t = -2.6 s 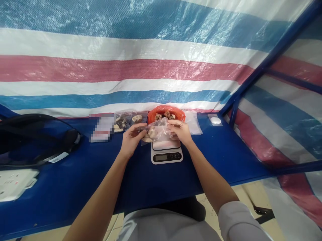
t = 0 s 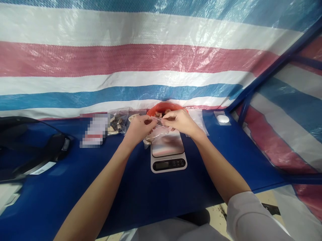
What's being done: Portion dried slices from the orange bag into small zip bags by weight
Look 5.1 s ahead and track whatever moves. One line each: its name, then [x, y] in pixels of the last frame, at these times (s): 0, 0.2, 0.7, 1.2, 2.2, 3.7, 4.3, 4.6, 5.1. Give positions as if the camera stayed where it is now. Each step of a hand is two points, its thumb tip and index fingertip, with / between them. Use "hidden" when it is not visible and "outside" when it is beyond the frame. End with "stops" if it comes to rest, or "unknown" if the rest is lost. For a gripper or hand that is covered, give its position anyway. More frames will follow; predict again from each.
small clear zip bag: [156, 132] [156, 132] [155, 130] [157, 125] [158, 124] [157, 101] [161, 101] [162, 99] [164, 98]
left hand: [159, 121]/[155, 129] [154, 123]/[150, 128] [158, 126]/[157, 115] [161, 129]/[158, 114] unknown
right hand: [162, 123]/[161, 126] [162, 122]/[162, 123] [164, 121]/[164, 123] [167, 116]/[165, 119] [167, 117]/[165, 115] [172, 105]/[170, 108] [173, 106]/[170, 108] [176, 108]/[172, 110] [178, 105]/[175, 107]

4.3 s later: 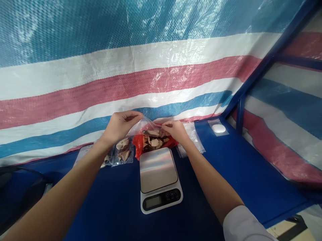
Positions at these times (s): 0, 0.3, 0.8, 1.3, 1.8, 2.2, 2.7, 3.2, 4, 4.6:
small clear zip bag: [147, 125] [148, 122] [150, 121] [143, 123] [140, 123] [139, 124] [136, 132] [139, 156] [143, 167] [137, 178]
left hand: [145, 117]/[143, 117] [143, 125]/[139, 124] [143, 121]/[142, 122] [135, 120]/[135, 122] [132, 120]/[131, 122] [131, 124]/[129, 123] [127, 130]/[129, 132] [132, 154]/[133, 155] [131, 162]/[133, 162] [140, 166]/[141, 163]
right hand: [163, 127]/[160, 129] [166, 127]/[163, 130] [167, 125]/[165, 126] [159, 129]/[157, 131] [157, 128]/[156, 129] [157, 125]/[157, 125] [158, 128]/[159, 124] [154, 153]/[156, 146] [160, 155]/[163, 148] [154, 159]/[155, 152]

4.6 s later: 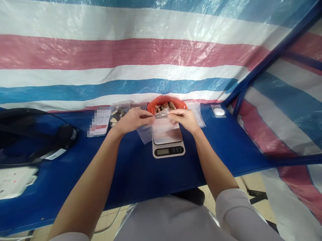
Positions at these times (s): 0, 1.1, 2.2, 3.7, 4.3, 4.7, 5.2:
small clear zip bag: [153, 128] [197, 115] [195, 111] [196, 114] stops
left hand: [157, 120]/[155, 121] [190, 116]/[190, 113] [199, 127]/[199, 126] [165, 124]/[165, 121] [150, 133]/[150, 127] [150, 134]/[150, 127] [145, 127]/[146, 122]
right hand: [168, 116]/[167, 114] [203, 103]/[201, 103] [192, 110]/[188, 106] [190, 128]/[185, 125] [184, 132]/[179, 127] [184, 132]/[179, 127] [185, 129]/[180, 124]

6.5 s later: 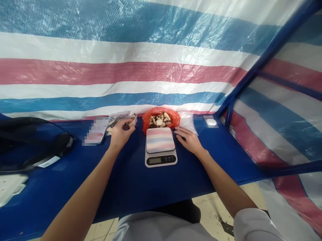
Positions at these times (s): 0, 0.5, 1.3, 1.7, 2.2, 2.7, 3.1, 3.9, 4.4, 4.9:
small zip bag of pale dried slices: [130, 121] [150, 124] [154, 132] [154, 134] [155, 135] [155, 134] [154, 132] stops
left hand: [134, 125]/[134, 121] [142, 127]/[143, 123] [142, 129]/[147, 127] [139, 129]/[137, 125] [158, 125]/[157, 131] [159, 123]/[157, 126] [159, 119]/[156, 122] [160, 120]/[157, 123] stops
right hand: [178, 136]/[173, 133] [167, 124]/[162, 119] [165, 126]/[165, 124] [163, 127]/[163, 125] [157, 129]/[157, 126] [157, 129]/[157, 126] [155, 125]/[157, 126] [156, 124]/[157, 127] [156, 123]/[157, 126] [158, 121]/[158, 124]

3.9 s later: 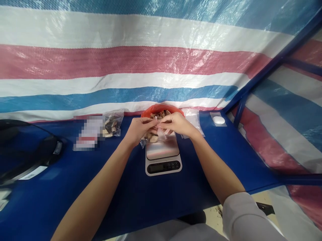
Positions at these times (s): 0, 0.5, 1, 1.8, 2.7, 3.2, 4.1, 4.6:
small zip bag of pale dried slices: [155, 134] [154, 134] [154, 134] [154, 133] [154, 129] [157, 125] [156, 125] [152, 129]
left hand: [162, 122]/[158, 124] [161, 122]/[158, 125] [159, 124]/[157, 126] [158, 122]/[155, 127] [156, 124]/[155, 119] [163, 132]/[158, 110] [161, 130]/[160, 116] [158, 133]/[155, 124]
right hand: [157, 127]/[158, 130] [157, 125]/[159, 128] [159, 124]/[160, 125] [157, 126]/[158, 127] [166, 122]/[164, 123] [163, 122]/[162, 123] [155, 126]/[155, 129] [161, 120]/[159, 121]

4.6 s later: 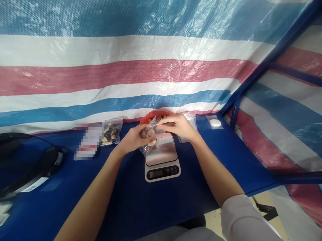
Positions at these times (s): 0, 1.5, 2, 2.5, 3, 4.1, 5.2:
small zip bag of pale dried slices: [150, 136] [146, 111] [155, 110] [158, 111] [159, 113] stops
left hand: [156, 139]/[153, 130] [145, 111]/[143, 109] [157, 109]/[152, 103] [158, 100]/[157, 104] [156, 107]/[152, 109] [156, 106]/[152, 108] [161, 103]/[156, 106]
right hand: [159, 127]/[157, 128] [163, 108]/[163, 109] [170, 112]/[169, 113] [170, 113]/[168, 115] [170, 113]/[168, 114] [171, 118]/[169, 120] [169, 118]/[169, 119]

